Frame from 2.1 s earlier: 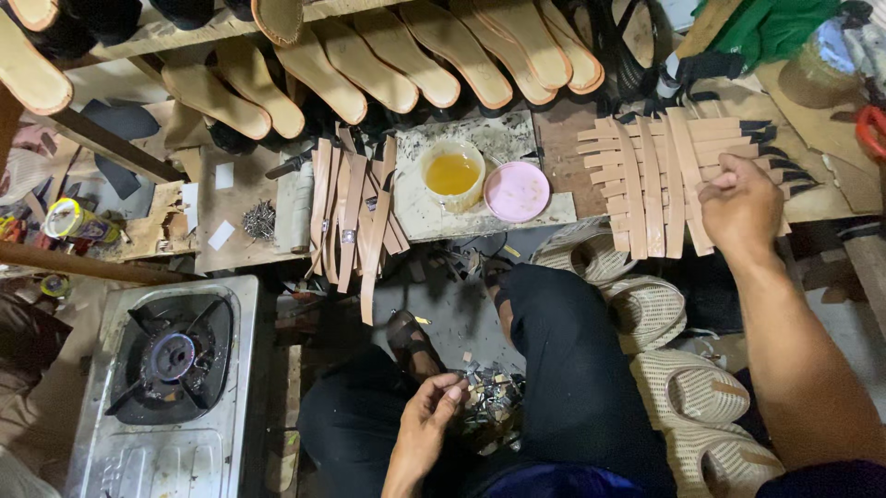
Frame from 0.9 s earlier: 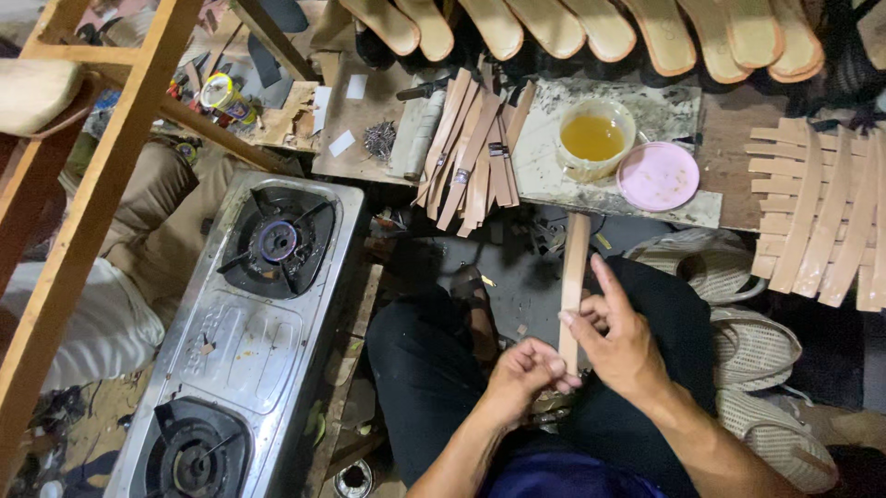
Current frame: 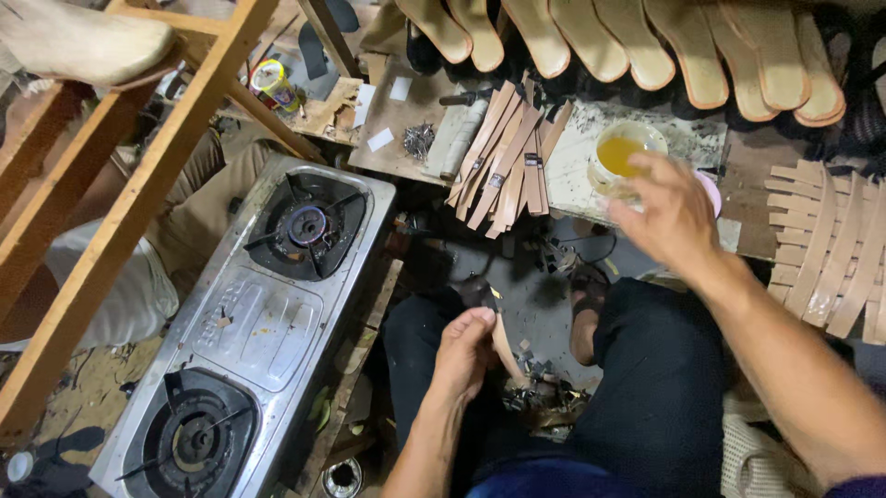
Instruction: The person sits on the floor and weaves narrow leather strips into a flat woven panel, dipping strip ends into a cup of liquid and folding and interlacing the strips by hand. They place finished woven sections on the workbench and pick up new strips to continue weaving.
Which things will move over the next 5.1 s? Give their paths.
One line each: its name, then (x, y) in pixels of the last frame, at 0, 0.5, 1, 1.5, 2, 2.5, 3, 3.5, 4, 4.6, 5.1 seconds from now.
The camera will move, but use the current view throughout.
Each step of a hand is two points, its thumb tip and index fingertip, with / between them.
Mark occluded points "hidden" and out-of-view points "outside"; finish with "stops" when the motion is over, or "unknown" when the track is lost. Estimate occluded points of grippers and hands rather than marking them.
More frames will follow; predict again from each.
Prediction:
tan leather strip with black tip: (504, 346) (529, 389) (559, 421) (539, 441) (552, 431) (593, 358) (529, 323) (511, 304) (506, 305) (506, 308) (541, 323)
left hand: (489, 318)/(496, 318) (529, 336)/(540, 324) (559, 361)/(569, 345) (543, 384)/(553, 366) (546, 372)/(556, 348) (592, 407)/(595, 397) (544, 360)/(553, 355) (521, 312)/(533, 308) (523, 317)/(537, 318) (511, 313)/(526, 317) (544, 371)/(550, 372)
right hand: (604, 212)/(620, 186) (635, 216)/(648, 212) (595, 364)/(573, 346) (589, 369)/(558, 349) (597, 373)/(590, 337) (600, 362)/(621, 296) (630, 209)/(647, 190) (581, 331)/(561, 313) (570, 346)/(543, 321) (575, 354)/(546, 343) (551, 354)/(558, 311)

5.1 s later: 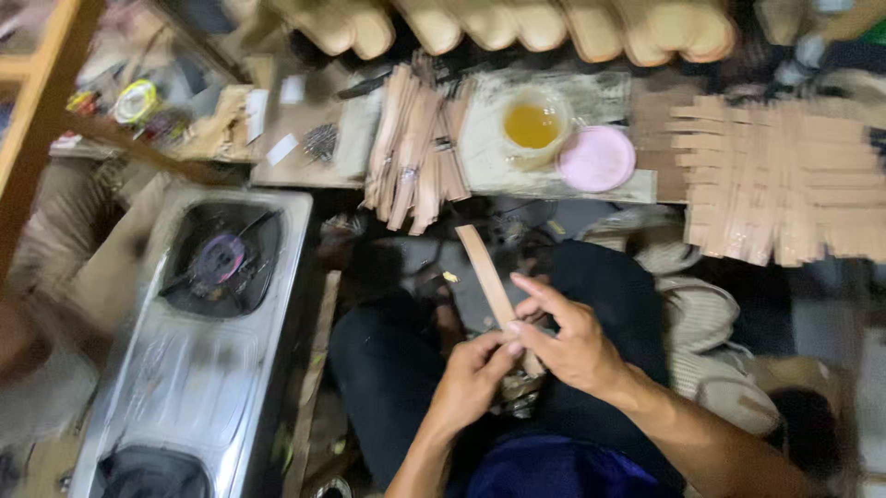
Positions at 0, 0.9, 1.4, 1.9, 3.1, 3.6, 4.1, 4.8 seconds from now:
tan leather strip with black tip: (496, 297) (874, 202) (883, 194) hidden hidden hidden hidden hidden
tan leather strip with black tip: hidden hidden hidden hidden (473, 350) (455, 334) (454, 334) (473, 362)
left hand: (514, 348)/(521, 346) (501, 367)/(506, 353) (506, 362)/(511, 351) (488, 370)/(494, 359) (422, 286)/(428, 272) (395, 291)/(404, 274) (438, 313)/(441, 300) (460, 316)/(466, 302)
right hand: (516, 328)/(514, 279) (865, 200)/outside (673, 242)/(677, 210) (467, 212)/(457, 169) (532, 372)/(498, 329) (527, 382)/(498, 336) (541, 207)/(542, 172) (530, 215)/(532, 207)

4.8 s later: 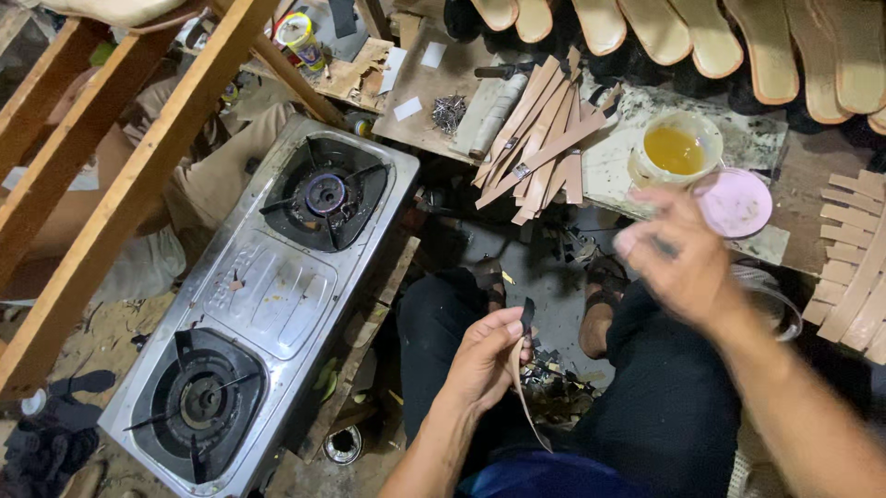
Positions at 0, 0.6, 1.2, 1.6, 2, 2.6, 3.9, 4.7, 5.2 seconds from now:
tan leather strip with black tip: (516, 376) (531, 378) (532, 384) (540, 343) (556, 335) (500, 313) (493, 282) (509, 282) (637, 294)
left hand: (518, 328)/(526, 316) (534, 327)/(548, 313) (537, 346)/(550, 326) (526, 313)/(529, 290) (569, 377)/(573, 378) (513, 321)/(522, 325) (502, 287)/(516, 289) (532, 297)/(538, 297) (559, 365)/(564, 361)
right hand: (623, 254)/(626, 245) (579, 326)/(563, 302) (591, 324)/(568, 302) (544, 367)/(561, 308) (579, 322)/(577, 266) (658, 179)/(681, 182) (591, 337)/(555, 316) (594, 322)/(581, 297) (662, 338)/(670, 304)

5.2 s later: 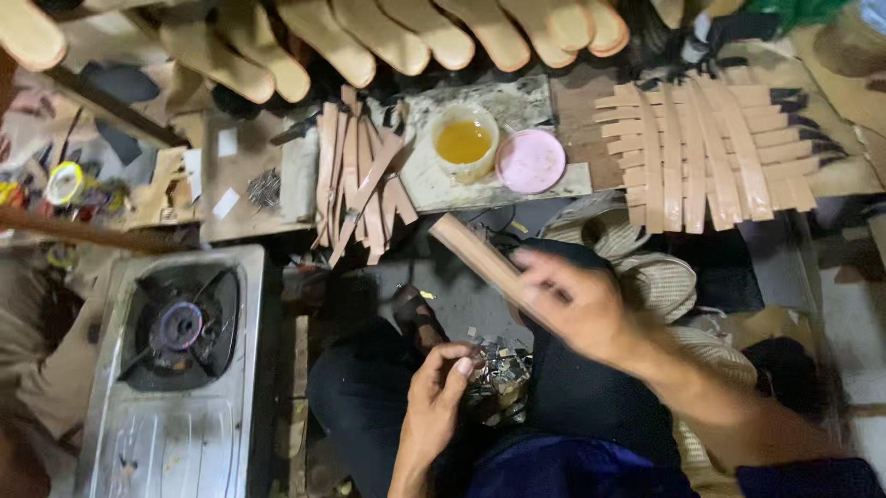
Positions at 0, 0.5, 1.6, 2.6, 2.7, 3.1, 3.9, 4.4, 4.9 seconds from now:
tan leather strip with black tip: (491, 267) (804, 127) hidden hidden hidden hidden hidden hidden hidden
tan leather strip with metal buckle: (364, 198) (364, 198) (364, 198) (384, 411) (415, 419) (446, 403) (454, 399) stops
left hand: (467, 362)/(473, 355) (464, 369)/(476, 364) (465, 361)/(471, 362) (412, 347)/(450, 333) (418, 342)/(449, 327) (407, 344)/(429, 339) (430, 349)/(434, 334) (440, 351)/(449, 326) (436, 356)/(449, 330)
right hand: (528, 295)/(521, 262) (811, 127)/(856, 79) (512, 263)/(498, 231) (424, 374)/(403, 349) (443, 389)/(413, 391) (472, 289)/(459, 265) (475, 272)/(474, 254) (478, 336)/(436, 325) (476, 332)/(438, 319)

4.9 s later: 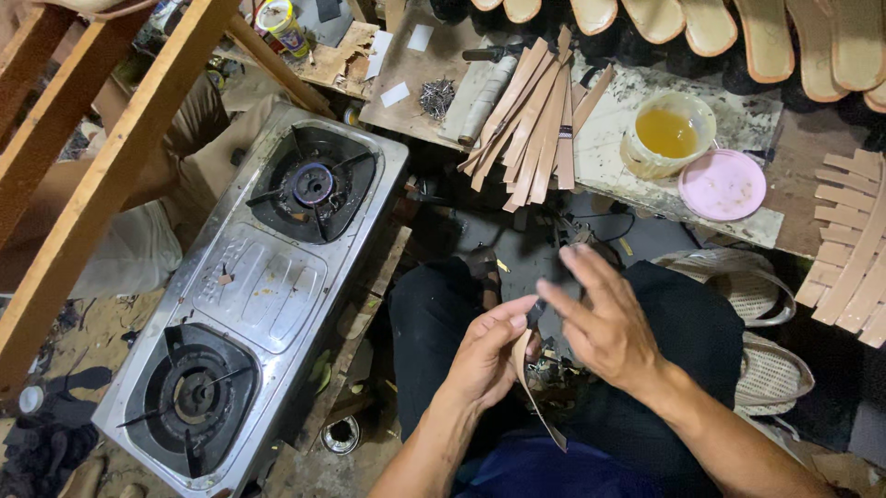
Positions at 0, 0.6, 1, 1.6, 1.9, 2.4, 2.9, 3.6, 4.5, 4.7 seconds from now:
tan leather strip with metal buckle: (522, 371) (520, 343) (556, 313) (512, 298) (483, 298) (483, 277) (484, 277) (495, 293) (570, 338) (602, 368)
left hand: (520, 319)/(542, 303) (512, 305)/(513, 276) (553, 357)/(554, 348) (535, 340)/(533, 345) (508, 316)/(508, 322) (514, 294)/(518, 298) (519, 298)/(519, 302) (508, 295)/(520, 295) (565, 386)/(555, 384) (579, 408)/(571, 403)
right hand: (569, 317)/(545, 286) (541, 356)/(549, 297) (567, 318)/(601, 243) (642, 177)/(667, 131) (652, 176)/(680, 160) (568, 354)/(540, 320) (569, 338)/(540, 318) (588, 345)/(559, 322) (582, 345)/(600, 287) (594, 357)/(626, 285)

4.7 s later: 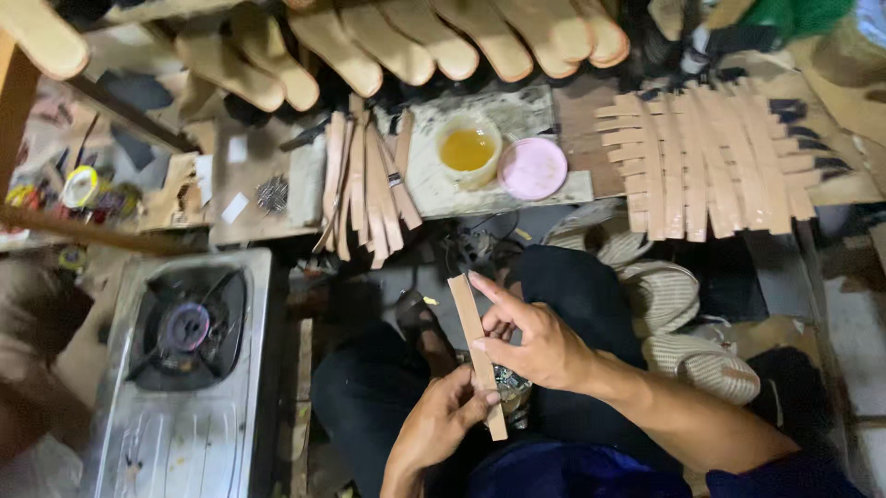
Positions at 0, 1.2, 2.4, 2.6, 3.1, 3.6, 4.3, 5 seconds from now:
tan leather strip with metal buckle: (478, 356) (720, 109) (645, 112) stops
tan leather strip with metal buckle: (396, 184) (396, 184) (399, 179) (398, 170) (413, 349) (439, 375) (439, 402) (465, 398)
left hand: (497, 395)/(492, 395) (485, 392)/(485, 377) (468, 394)/(469, 379) (467, 394)/(467, 379) (350, 333)/(368, 296) (342, 348)/(355, 327) (415, 364)/(418, 352) (421, 347)/(431, 318)
right hand: (481, 346)/(475, 273) (742, 106)/(850, 33) (419, 228)/(402, 186) (414, 205)/(401, 158) (487, 378)/(467, 331) (510, 366)/(482, 336) (479, 176)/(488, 147) (449, 341)/(416, 323)

